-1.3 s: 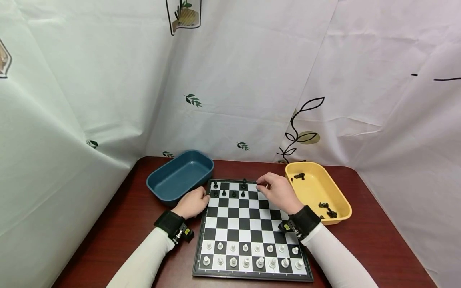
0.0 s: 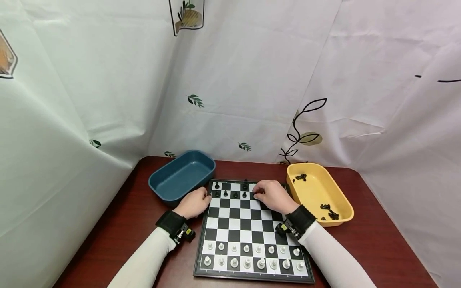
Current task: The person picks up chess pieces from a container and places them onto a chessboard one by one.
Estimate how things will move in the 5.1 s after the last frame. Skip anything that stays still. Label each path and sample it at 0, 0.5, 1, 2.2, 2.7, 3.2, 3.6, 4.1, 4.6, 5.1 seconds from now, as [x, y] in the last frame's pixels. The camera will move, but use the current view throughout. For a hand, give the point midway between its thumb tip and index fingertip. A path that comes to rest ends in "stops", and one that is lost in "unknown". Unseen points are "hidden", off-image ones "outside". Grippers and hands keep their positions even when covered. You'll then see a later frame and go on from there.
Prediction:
black chess bishop: [297, 178] [297, 178] [297, 178] [297, 178] [297, 178] [297, 181] [299, 185] [300, 188] [302, 188] [304, 181]
right hand: [255, 196] [256, 196] [262, 189] [306, 170] [299, 177] [296, 180] [296, 187] [300, 192] [303, 196] [304, 184]

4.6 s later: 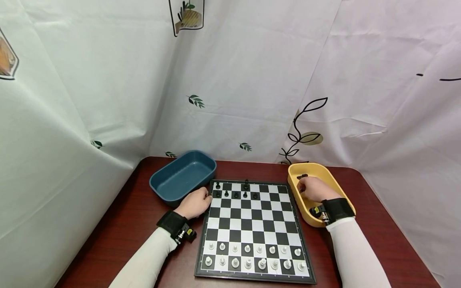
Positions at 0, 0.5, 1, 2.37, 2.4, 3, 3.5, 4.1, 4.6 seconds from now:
black chess bishop: [303, 188] [305, 181] [305, 172] [296, 170] [296, 170] [282, 169] [259, 178] [239, 183] [235, 185]
right hand: [304, 196] [305, 184] [305, 176] [299, 171] [299, 171] [285, 172] [260, 180] [239, 183] [236, 185]

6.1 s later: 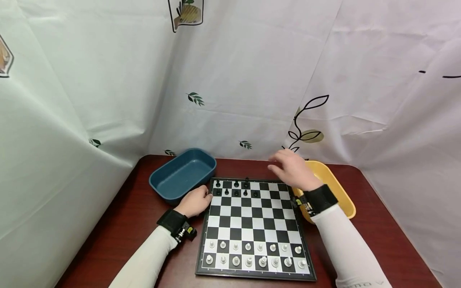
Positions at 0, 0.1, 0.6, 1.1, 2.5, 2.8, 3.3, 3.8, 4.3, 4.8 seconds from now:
black chess knight: [304, 175] [304, 175] [304, 175] [304, 175] [304, 180] [307, 182] [309, 184] [309, 185] [311, 179] [306, 169]
right hand: [271, 165] [280, 164] [304, 164] [308, 170] [305, 184] [308, 186] [311, 189] [313, 191] [310, 183] [306, 172]

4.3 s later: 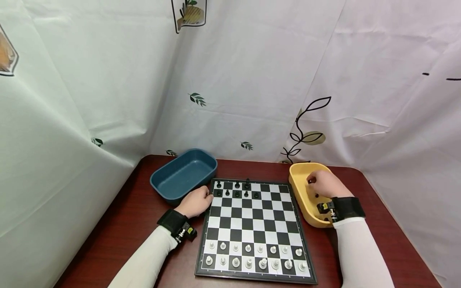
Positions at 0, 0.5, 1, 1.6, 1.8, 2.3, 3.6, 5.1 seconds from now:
black chess knight: [312, 181] [308, 171] [291, 169] [260, 170] [249, 171] [231, 175] [226, 182] [228, 185]
right hand: [311, 185] [307, 174] [291, 172] [259, 172] [248, 173] [230, 177] [226, 184] [261, 164]

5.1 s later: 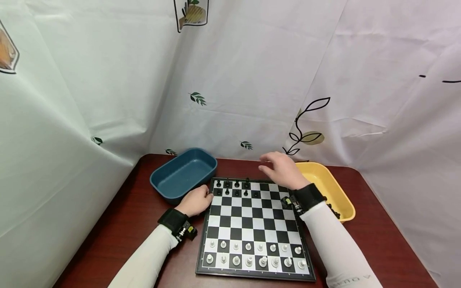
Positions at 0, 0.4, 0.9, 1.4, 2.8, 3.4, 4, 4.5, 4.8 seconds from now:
black chess rook: [323, 200] [323, 200] [323, 200] [323, 200] hidden hidden [313, 183] [311, 177] [308, 171]
right hand: [261, 164] [290, 163] [312, 172] [320, 188] [327, 206] [325, 201] [316, 188] [311, 180] [308, 175]

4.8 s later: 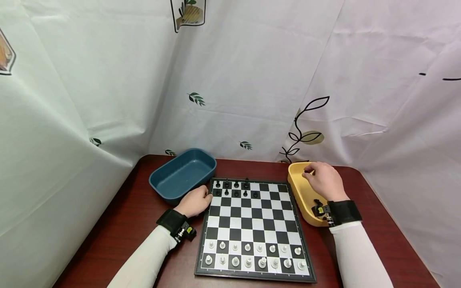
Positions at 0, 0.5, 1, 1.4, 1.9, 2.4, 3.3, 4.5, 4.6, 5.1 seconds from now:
black chess rook: [308, 171] [294, 172] [286, 181] [283, 186] stops
right hand: [307, 175] [295, 174] [287, 183] [287, 186] [286, 187] [286, 187] [308, 187] [321, 205] [322, 204] [315, 192]

